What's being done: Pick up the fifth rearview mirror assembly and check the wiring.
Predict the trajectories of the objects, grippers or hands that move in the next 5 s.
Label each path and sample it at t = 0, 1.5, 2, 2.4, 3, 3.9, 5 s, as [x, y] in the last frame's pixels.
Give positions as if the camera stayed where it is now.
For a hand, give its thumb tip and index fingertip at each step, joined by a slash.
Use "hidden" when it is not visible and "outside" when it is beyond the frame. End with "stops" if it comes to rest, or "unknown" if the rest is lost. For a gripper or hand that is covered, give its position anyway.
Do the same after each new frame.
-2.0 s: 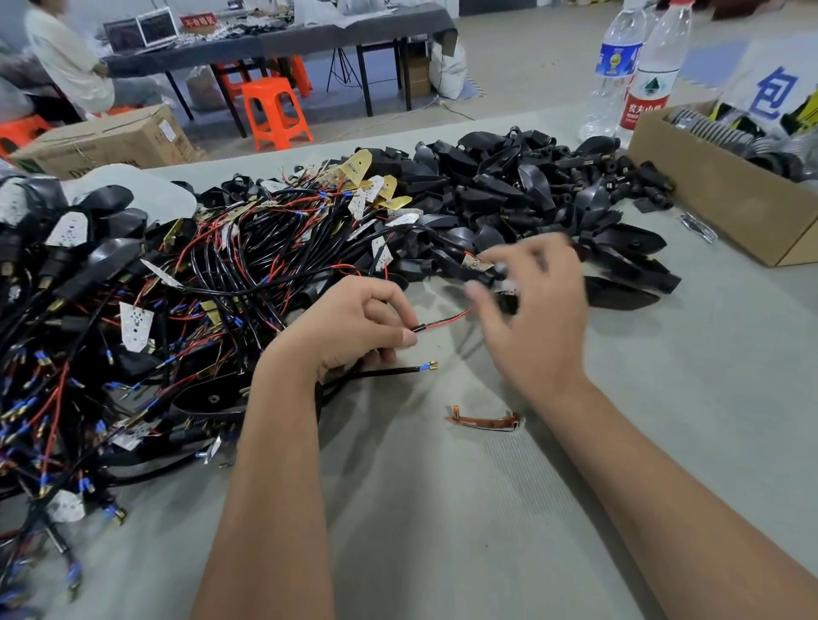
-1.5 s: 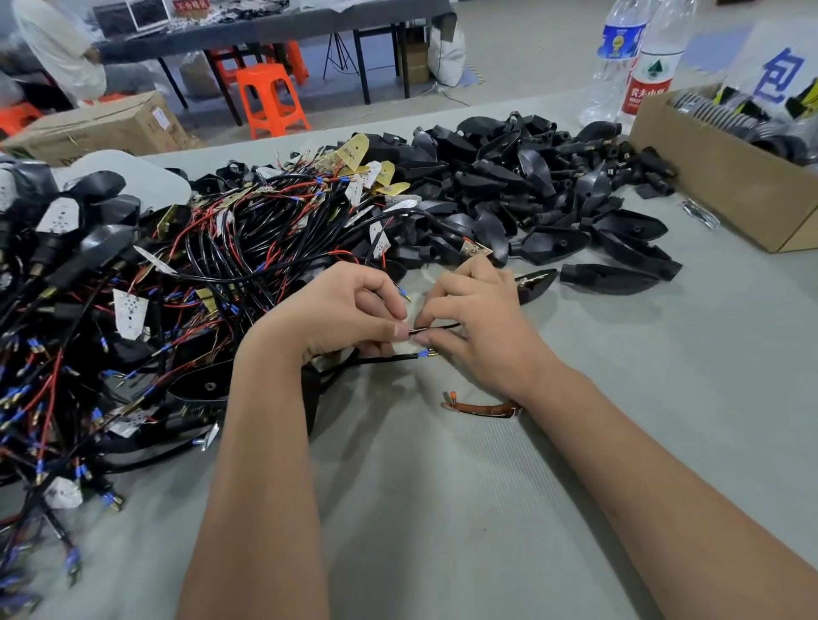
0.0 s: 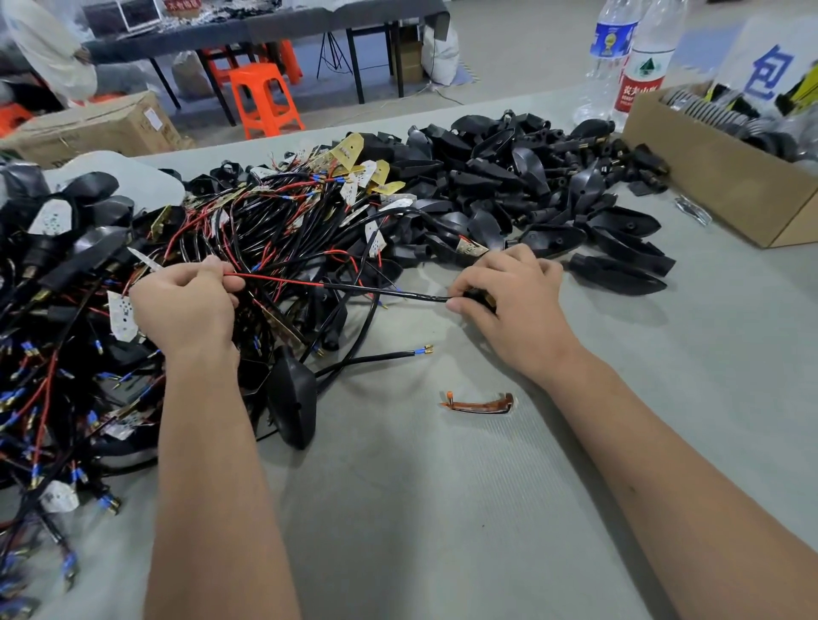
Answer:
black mirror housing with white LED board and wires: [483, 300] [486, 289] [482, 282] [482, 284] [469, 288] [460, 304] [484, 304]
left hand: [210, 255]/[233, 263] [390, 244]/[395, 255] [420, 299]/[426, 297] [419, 296]/[422, 290] [410, 290]/[414, 284] [424, 319]/[428, 296] [359, 318]/[361, 307]
right hand: [447, 299]/[451, 294] [459, 313]/[469, 261] [453, 307]/[470, 258] [450, 294]/[464, 268] [481, 272]/[476, 276] [468, 293]/[469, 285] [461, 307]/[451, 300]

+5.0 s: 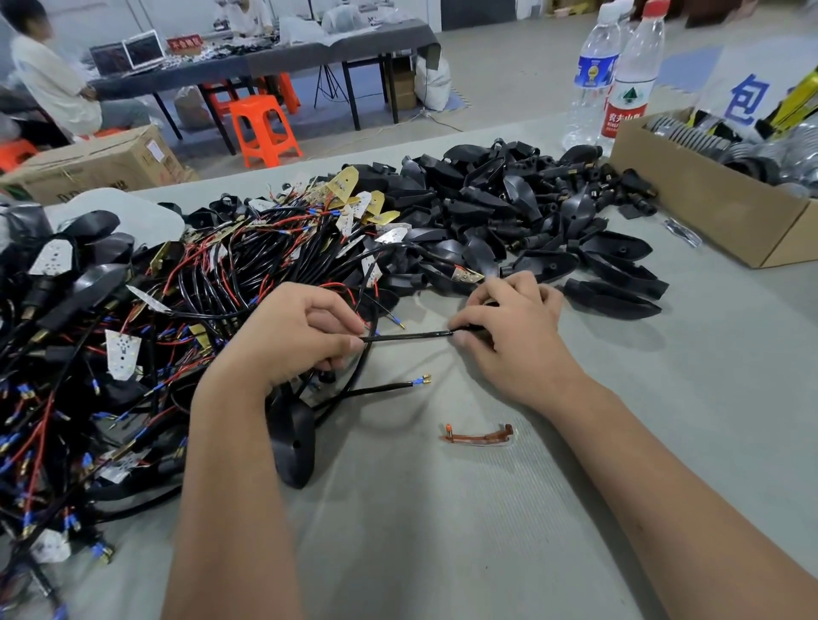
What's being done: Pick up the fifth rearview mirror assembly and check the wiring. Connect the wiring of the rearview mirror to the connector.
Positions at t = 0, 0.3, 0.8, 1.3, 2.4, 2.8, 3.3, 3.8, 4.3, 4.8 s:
black mirror housing with white LED board and wires: [481, 332] [490, 327] [497, 324] [499, 318] [486, 313] [479, 318] [476, 321] [474, 320] [473, 328] [468, 345]
left hand: [356, 350]/[357, 339] [349, 350]/[344, 342] [361, 290]/[361, 287] [478, 314]/[475, 313] [300, 296]/[302, 295] [242, 257]/[283, 254] [238, 256]/[278, 261] [236, 259]/[276, 263] [234, 256]/[281, 270] [222, 266]/[261, 270]
right hand: [457, 335]/[447, 328] [458, 332]/[462, 325] [459, 335]/[458, 316] [520, 290]/[512, 286] [497, 307]/[481, 297] [477, 313]/[480, 312] [474, 325]/[478, 318] [475, 319]/[475, 305] [478, 298]/[487, 315] [465, 328]/[492, 331]

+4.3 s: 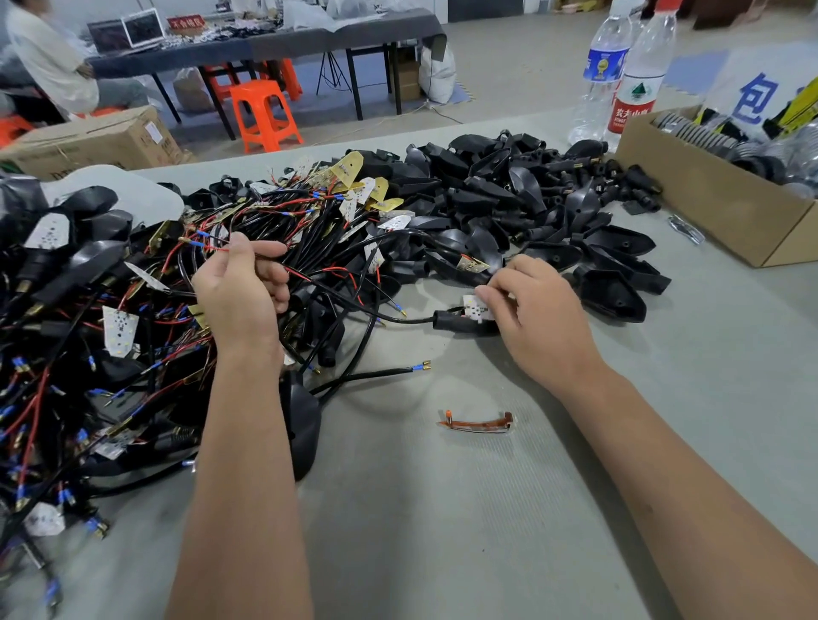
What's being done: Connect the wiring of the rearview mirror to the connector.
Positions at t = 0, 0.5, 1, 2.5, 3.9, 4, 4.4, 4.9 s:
black mirror housing with white LED board and wires: [476, 317] [469, 334] [472, 335] [473, 327] [635, 363] [637, 363] [605, 366] [638, 364]
black cylindrical connector stem: hidden hidden hidden hidden hidden hidden [545, 205] [456, 294]
left hand: [237, 236]/[283, 252] [224, 246]/[263, 251] [189, 264]/[230, 259] [240, 226]/[274, 227] [471, 247]/[483, 279] [461, 247]/[481, 277] [402, 271]/[428, 274] [413, 311]/[406, 324]
right hand: [482, 287]/[490, 305] [467, 318]/[494, 321] [464, 320]/[490, 334] [445, 319]/[442, 312] [642, 218]/[650, 210] [652, 210]/[665, 191] [523, 215]/[535, 203] [469, 288]/[467, 271]

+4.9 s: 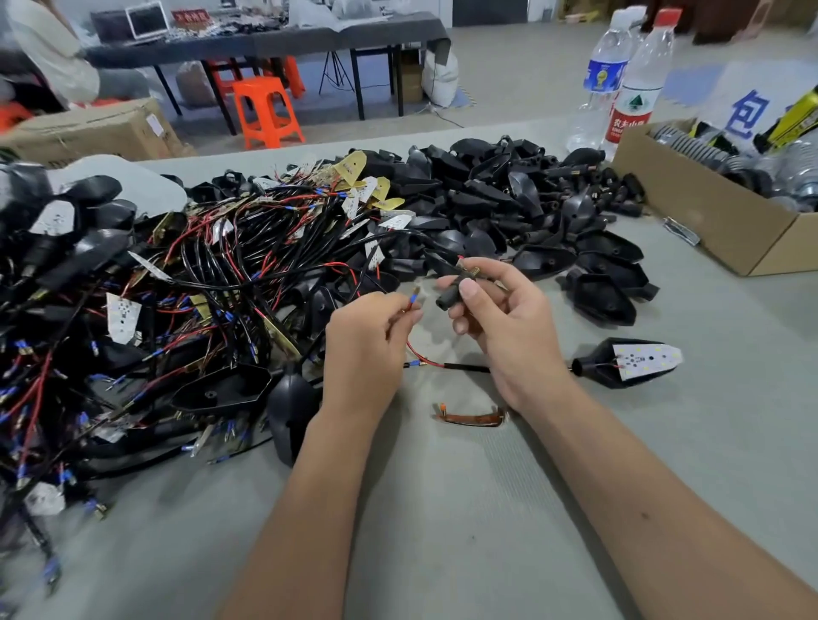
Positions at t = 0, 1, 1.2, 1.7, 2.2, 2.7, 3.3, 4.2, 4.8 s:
black mirror housing with white LED board and wires: [626, 363] [635, 349] [630, 345] stops
black cylindrical connector stem: [454, 291] [473, 281] [469, 285] [484, 286] [492, 302] [491, 279] [479, 286] [453, 293] [469, 290]
left hand: [412, 306]/[405, 320] [432, 318]/[442, 317] [433, 318]/[443, 321] [434, 310]/[441, 315] [430, 311]/[435, 315] [439, 324]/[440, 322] [442, 325]/[454, 318] [436, 318]/[416, 299] [445, 319]/[436, 314]
right hand: [467, 286]/[465, 270] [483, 273]/[490, 262] [478, 274]/[484, 263] [463, 277]/[458, 288] [466, 274]/[474, 295] [496, 267]/[511, 266] [482, 270]/[481, 258] [458, 292]/[466, 271] [482, 272]/[466, 280]

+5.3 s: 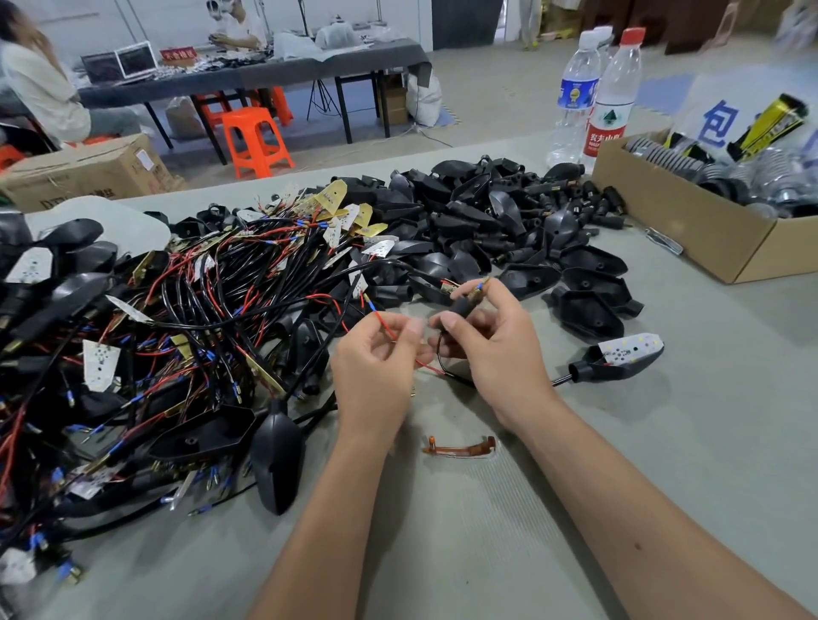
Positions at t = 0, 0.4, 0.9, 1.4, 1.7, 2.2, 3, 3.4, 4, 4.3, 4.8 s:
left hand: [409, 323]/[415, 328] [370, 307]/[390, 298] [374, 308]/[391, 301] [396, 316]/[405, 310] [429, 342]/[437, 326] [423, 340]/[440, 329] [423, 338]/[430, 338] [414, 336]/[423, 324] [426, 333]/[431, 334] [425, 336]/[429, 335] [429, 335]/[435, 337]
right hand: [447, 316]/[452, 300] [454, 311]/[458, 297] [458, 310]/[461, 299] [462, 308]/[468, 297] [459, 303]/[462, 294] [452, 304]/[449, 296] [444, 308]/[446, 293] [450, 306]/[453, 293] [445, 307]/[451, 293] [456, 302]/[460, 289] [443, 306]/[439, 290]

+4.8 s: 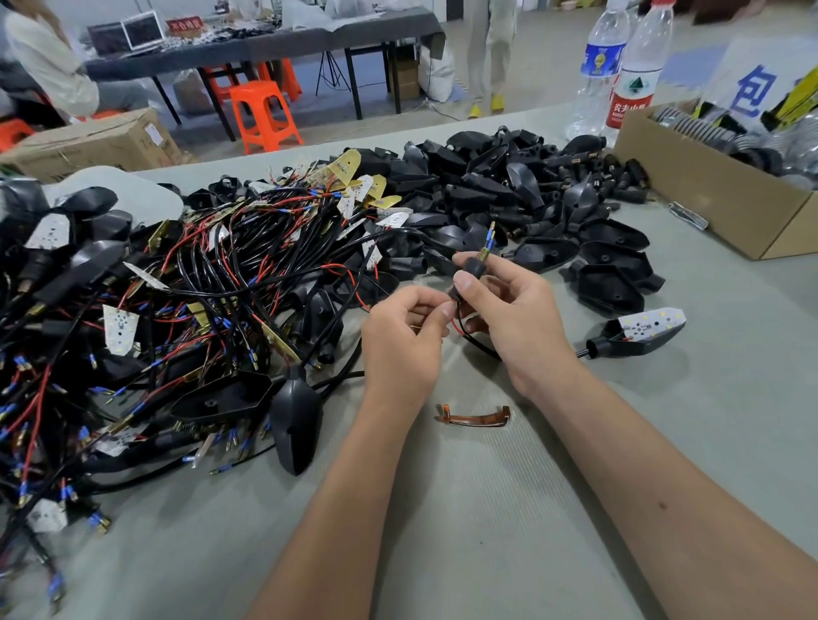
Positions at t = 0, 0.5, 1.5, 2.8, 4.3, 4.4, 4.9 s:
black mirror housing with white LED board and wires: [636, 332] [658, 331] [642, 334] [564, 325] [519, 317] [522, 315] [519, 309]
black cylindrical connector stem: [470, 271] [426, 304] [428, 304] [433, 312] [449, 332] [451, 331] [456, 318]
left hand: [445, 306]/[451, 307] [411, 276]/[419, 274] [399, 282]/[400, 288] [329, 269]/[346, 289] [463, 327]/[455, 304] [463, 348]/[459, 317] [440, 315]/[450, 306]
right hand: [460, 276]/[456, 260] [421, 317]/[405, 275] [432, 306]/[432, 305] [433, 317]/[442, 310] [482, 349]/[487, 303] [486, 344]/[490, 302] [489, 329]/[494, 302]

